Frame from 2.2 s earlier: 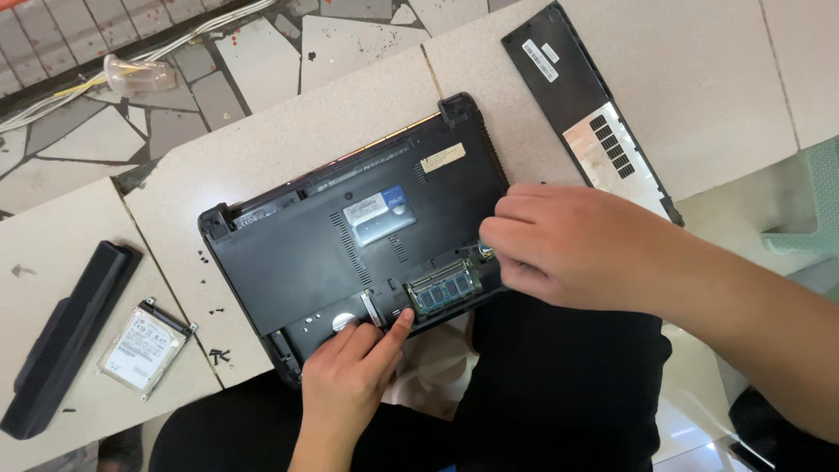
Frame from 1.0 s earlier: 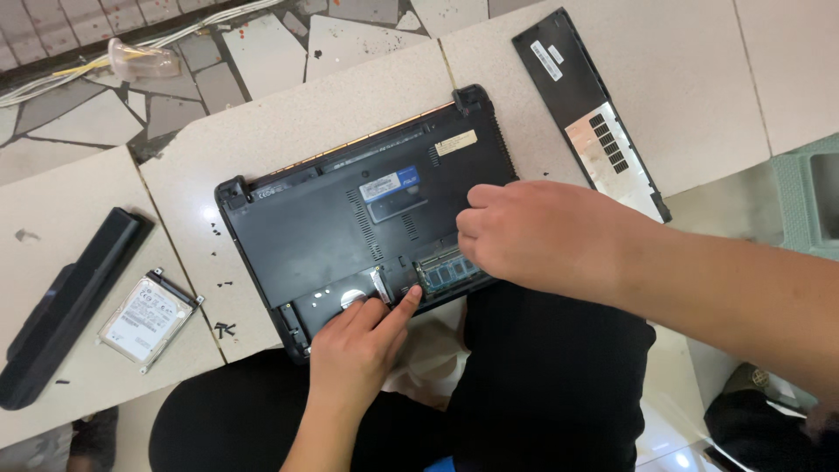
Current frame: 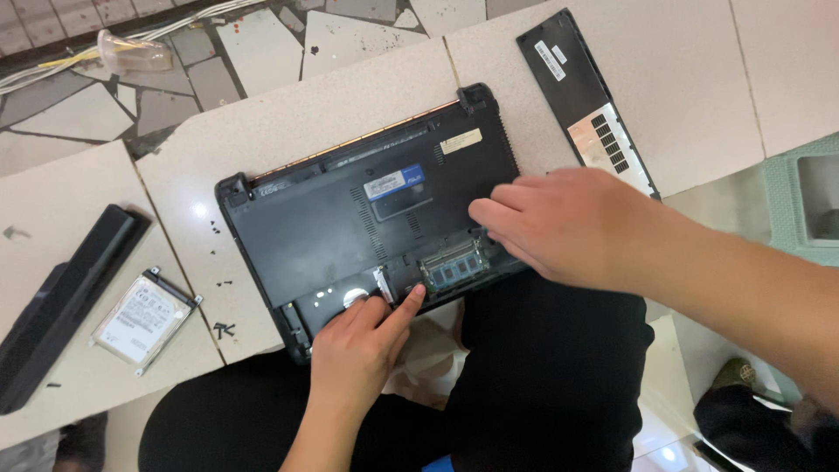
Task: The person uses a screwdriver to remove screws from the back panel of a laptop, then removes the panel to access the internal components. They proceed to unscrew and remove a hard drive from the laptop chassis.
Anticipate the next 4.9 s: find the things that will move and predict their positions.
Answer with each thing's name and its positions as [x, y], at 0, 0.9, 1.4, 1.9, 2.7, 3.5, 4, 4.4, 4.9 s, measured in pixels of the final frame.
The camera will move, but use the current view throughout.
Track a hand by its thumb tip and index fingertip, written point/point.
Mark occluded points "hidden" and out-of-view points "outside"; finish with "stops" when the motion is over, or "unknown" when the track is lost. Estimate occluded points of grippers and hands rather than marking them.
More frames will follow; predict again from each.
left hand: [391, 315]/[419, 289] [398, 311]/[417, 286] [399, 312]/[416, 287] [435, 269]/[432, 213] [472, 229]/[498, 162] [492, 240]/[505, 154] [485, 222]/[497, 140] [484, 226]/[488, 141] [487, 231]/[492, 144]
right hand: [508, 231]/[513, 229] [499, 226]/[475, 205] [499, 232]/[477, 212] [495, 229]/[470, 234] [491, 233]/[472, 225] [480, 231]/[461, 207] [477, 221]/[474, 194] [472, 222]/[473, 199] [490, 222]/[474, 194]

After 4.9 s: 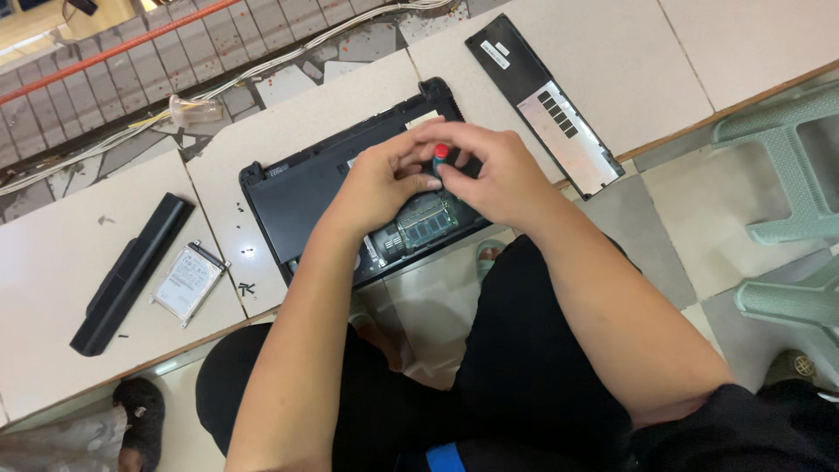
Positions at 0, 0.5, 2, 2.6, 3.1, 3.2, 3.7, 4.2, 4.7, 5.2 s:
teal screwdriver with red cap: [440, 160] [440, 163] [456, 159] [459, 156] [454, 159] [455, 158] [500, 123] [565, 100] [560, 108] [574, 109]
tiny black screw: hidden hidden hidden hidden hidden hidden [455, 159] [517, 132] [510, 145] [507, 145]
left hand: [450, 188]/[444, 118] [452, 187]/[448, 124] [223, 268]/[209, 261] [228, 269]/[216, 262] [230, 268]/[217, 260] [230, 268]/[218, 260] [235, 267]/[219, 259] [372, 218]/[367, 202] [511, 148]/[508, 140] [495, 154]/[492, 150]
right hand: [440, 170]/[419, 144] [439, 174]/[424, 146] [447, 168]/[442, 144] [452, 162]/[449, 137] [446, 166]/[442, 142] [447, 164]/[443, 141] [496, 125]/[506, 93] [562, 96]/[580, 65] [554, 103]/[575, 73] [569, 105]/[591, 73]

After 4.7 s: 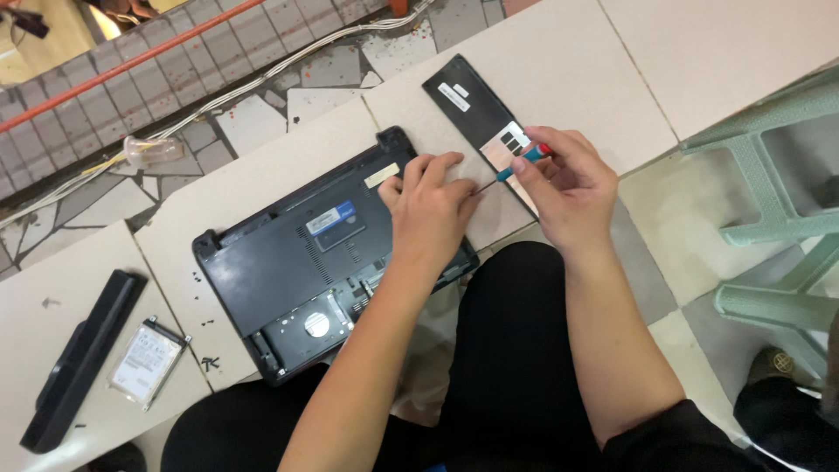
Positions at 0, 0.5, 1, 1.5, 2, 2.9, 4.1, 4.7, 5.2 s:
teal screwdriver with red cap: [519, 163] [534, 163] [535, 167] [472, 203] [404, 260] [547, 206] hidden [479, 222] [469, 219]
left hand: [475, 198]/[471, 190] [461, 199]/[457, 195] [412, 181]/[413, 170] [357, 278]/[358, 262] [335, 325]/[327, 307] [83, 428]/[71, 422] [191, 353]/[185, 341] [213, 355]/[231, 332] [220, 323]/[236, 314]
right hand: [513, 158]/[531, 128] [528, 158]/[548, 127] [530, 163]/[550, 125] [463, 209]/[471, 169] [392, 267]/[386, 243] [541, 173]/[538, 167] [373, 281]/[363, 251] [445, 219]/[465, 218] [435, 227]/[462, 230]

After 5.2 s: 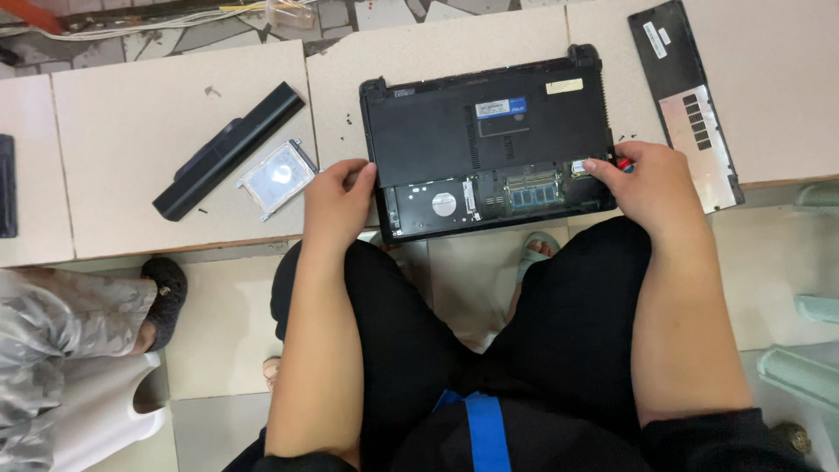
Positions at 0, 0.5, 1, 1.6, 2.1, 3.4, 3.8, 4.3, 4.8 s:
teal screwdriver with red cap: [624, 165] [624, 165] [623, 164] [626, 163] [629, 164] [704, 161] [712, 162] [709, 169] [677, 145]
left hand: [368, 169]/[374, 170] [372, 168]/[375, 183] [368, 148]/[364, 142] [368, 122]/[359, 124] [368, 123]/[351, 116] [473, 237]/[520, 181] [462, 235]/[516, 187] [462, 214]/[514, 170] [456, 209]/[516, 162]
right hand: [587, 161]/[607, 175] [586, 160]/[604, 171] [587, 162]/[604, 172] [587, 162]/[605, 170] [591, 163]/[606, 159] [677, 146]/[678, 147] [724, 128]/[690, 154] [775, 120]/[696, 161] [688, 99]/[655, 152]

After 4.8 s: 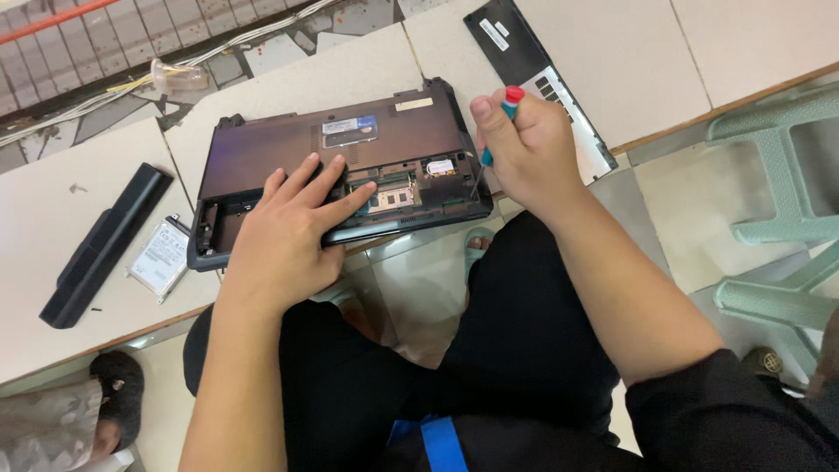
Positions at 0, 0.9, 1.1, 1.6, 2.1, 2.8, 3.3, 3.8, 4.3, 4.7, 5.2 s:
teal screwdriver with red cap: [494, 142] [483, 126] [480, 135] [467, 159] [470, 192] [475, 214] [476, 209] [474, 216] hidden hidden hidden
left hand: [327, 247]/[371, 187] [325, 247]/[371, 188] [326, 248]/[371, 189] [326, 254]/[371, 195] [348, 264]/[378, 209] [416, 252]/[421, 264] [452, 220]/[464, 231] [449, 222]/[462, 232] [448, 223]/[459, 231] [451, 221]/[462, 226] [452, 223]/[463, 226]
right hand: [482, 99]/[483, 150] [459, 146]/[453, 136] [467, 154]/[471, 67] [465, 170]/[445, 126] [471, 205]/[457, 180] [476, 214]/[464, 197] [472, 212]/[460, 184] [465, 221]/[458, 196] [468, 225]/[465, 218] [459, 232]/[458, 221] [469, 224]/[465, 212]

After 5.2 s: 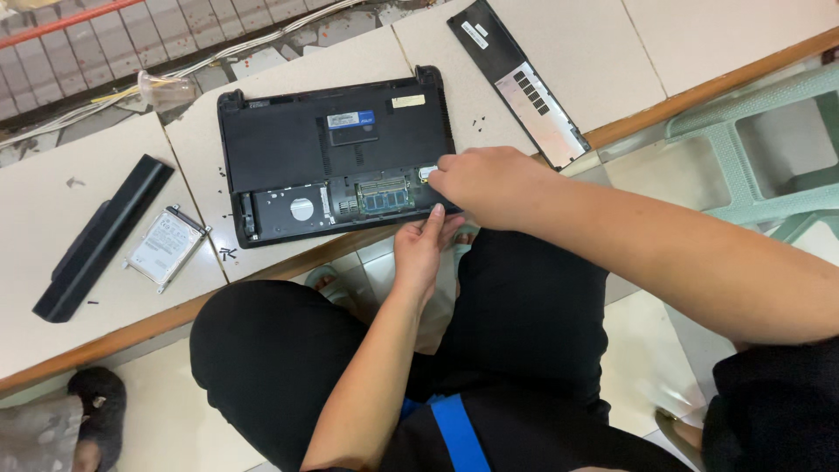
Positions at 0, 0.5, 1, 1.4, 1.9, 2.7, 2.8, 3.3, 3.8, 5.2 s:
right hand: [460, 199]/[456, 188] [464, 196]/[471, 185] [475, 196]/[465, 194] [470, 181]/[457, 189] [480, 190]/[448, 193] [458, 197]/[461, 178] [459, 210]/[455, 177] [464, 192]/[454, 178] [454, 189]/[447, 177] [465, 190]/[453, 177]

